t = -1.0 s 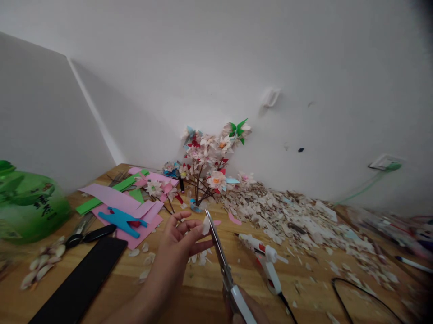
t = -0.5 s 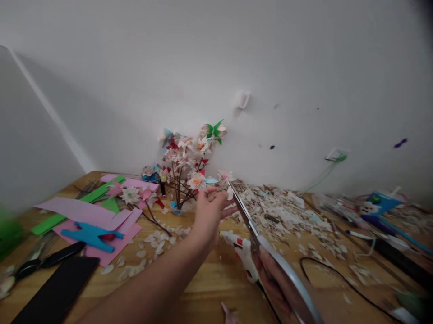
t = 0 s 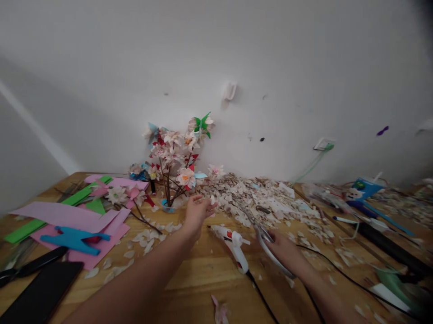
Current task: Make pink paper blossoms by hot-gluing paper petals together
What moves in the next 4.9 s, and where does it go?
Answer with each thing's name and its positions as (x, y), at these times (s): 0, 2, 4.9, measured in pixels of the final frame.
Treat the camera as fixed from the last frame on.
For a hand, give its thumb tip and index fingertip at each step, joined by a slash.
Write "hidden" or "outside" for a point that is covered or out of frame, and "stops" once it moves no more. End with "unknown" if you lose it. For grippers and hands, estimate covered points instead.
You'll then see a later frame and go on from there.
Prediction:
silver scissors with grey-white handles: (261, 234) (240, 247) (240, 247)
white hot glue gun: (232, 240) hidden (218, 281)
pale paper petal: (213, 200) (169, 272) (169, 274)
left hand: (212, 198)/(201, 196) (165, 272)/(153, 258) (166, 276)/(153, 262)

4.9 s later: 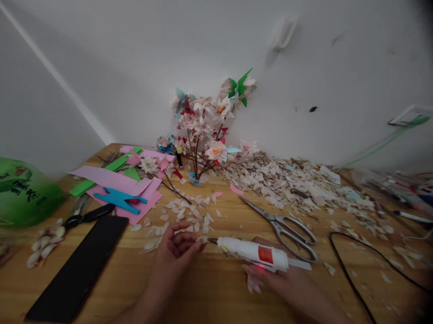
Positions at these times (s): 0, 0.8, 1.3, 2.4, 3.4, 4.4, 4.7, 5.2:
white hot glue gun: (256, 255) (260, 224) stops
small pink paper blossom: (254, 283) (254, 283) (254, 283) (214, 284) (208, 302) (215, 279) (216, 278) (211, 275)
pale paper petal: (203, 239) (201, 238) (199, 237) hidden hidden (218, 304) (220, 303) (214, 298)
left hand: (201, 241)/(187, 227) (199, 238)/(186, 225) (198, 237)/(185, 225) (198, 268)/(203, 246) (202, 296)/(231, 276) (204, 285)/(206, 234) (198, 283)/(205, 234) (203, 287)/(206, 236)
right hand: (243, 264)/(246, 262) (252, 230)/(252, 221) (248, 270)/(237, 279) (226, 272)/(220, 241) (223, 292)/(209, 247) (216, 283)/(219, 244) stops

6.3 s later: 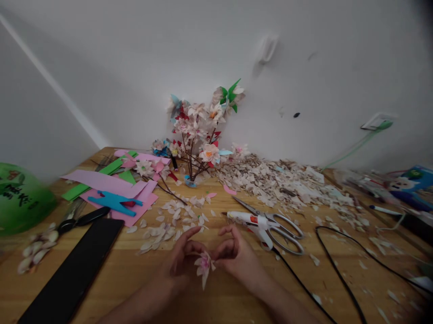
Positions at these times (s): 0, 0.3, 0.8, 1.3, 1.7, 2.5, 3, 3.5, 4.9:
small pink paper blossom: (204, 264) (204, 260) (201, 262) (196, 263) (196, 263) (215, 261) (214, 265) (207, 269) (100, 202)
left hand: (201, 281)/(200, 230) (191, 259)/(191, 224) (153, 210)/(144, 206) (162, 213)/(150, 214) (168, 219)/(163, 212) (192, 246)/(194, 235) (215, 284)/(217, 227) (199, 276)/(213, 235) (121, 197)/(106, 175)
right hand: (207, 266)/(220, 237) (213, 257)/(220, 237) (216, 258)/(209, 238) (214, 294)/(203, 243) (213, 258)/(212, 239) (225, 226)/(222, 254) (230, 233)/(220, 256) (239, 228)/(243, 250) (221, 220)/(233, 244)

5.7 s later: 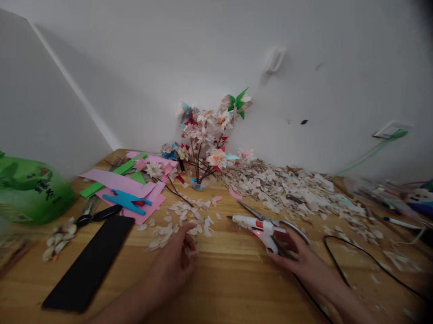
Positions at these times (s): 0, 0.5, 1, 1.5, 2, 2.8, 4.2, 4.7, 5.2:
white hot glue gun: (258, 226) (255, 224) (255, 230) (253, 228) (245, 230) (245, 243) stops
left hand: (190, 256)/(196, 228) (187, 227)/(192, 210) (188, 226)/(196, 212) (189, 214)/(188, 204) (187, 226)/(197, 212) (202, 220)/(195, 206) stops
right hand: (271, 251)/(270, 232) (247, 231)/(246, 227) (243, 234)/(242, 229) (237, 233)/(234, 230) (232, 234)/(231, 232) (235, 248)/(237, 251) (234, 247)/(238, 254) (235, 247)/(238, 251) (234, 248)/(240, 257)

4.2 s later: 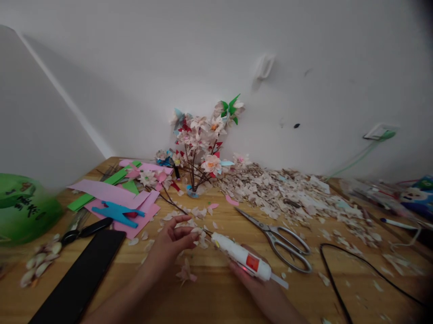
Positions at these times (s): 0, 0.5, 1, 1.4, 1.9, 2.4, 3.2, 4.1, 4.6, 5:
white hot glue gun: (244, 257) (244, 257) (243, 259) (244, 258) (242, 250) (249, 233) stops
small pink paper blossom: (185, 274) (185, 274) (185, 274) (185, 274) (185, 274) (185, 274) (202, 268) (209, 272) stops
pale paper petal: (197, 231) (196, 231) (196, 231) (196, 232) (196, 231) (196, 232) (189, 228) (206, 256) hidden hidden
left hand: (200, 232)/(191, 219) (201, 233)/(191, 219) (200, 233)/(190, 220) (200, 233)/(191, 221) (199, 234)/(191, 220) (197, 234)/(191, 219) (192, 230)/(186, 216) (192, 261)/(208, 250) (198, 267)/(220, 264) (186, 277)/(219, 259)
right hand: (232, 261)/(235, 269) (233, 261)/(236, 265) (232, 262)/(237, 272) (232, 262)/(238, 271) (234, 255)/(234, 253) (250, 236)/(259, 220) (210, 271)/(214, 253) (221, 269)/(213, 266) stops

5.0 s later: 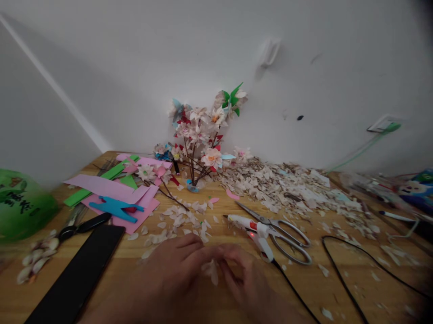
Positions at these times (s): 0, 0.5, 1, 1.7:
left hand: (187, 272)/(220, 254) (190, 274)/(222, 253) (188, 269)/(217, 242) (192, 269)/(215, 243)
right hand: (224, 264)/(214, 260) (220, 263)/(210, 262) (219, 264)/(210, 265) (215, 267)/(209, 266)

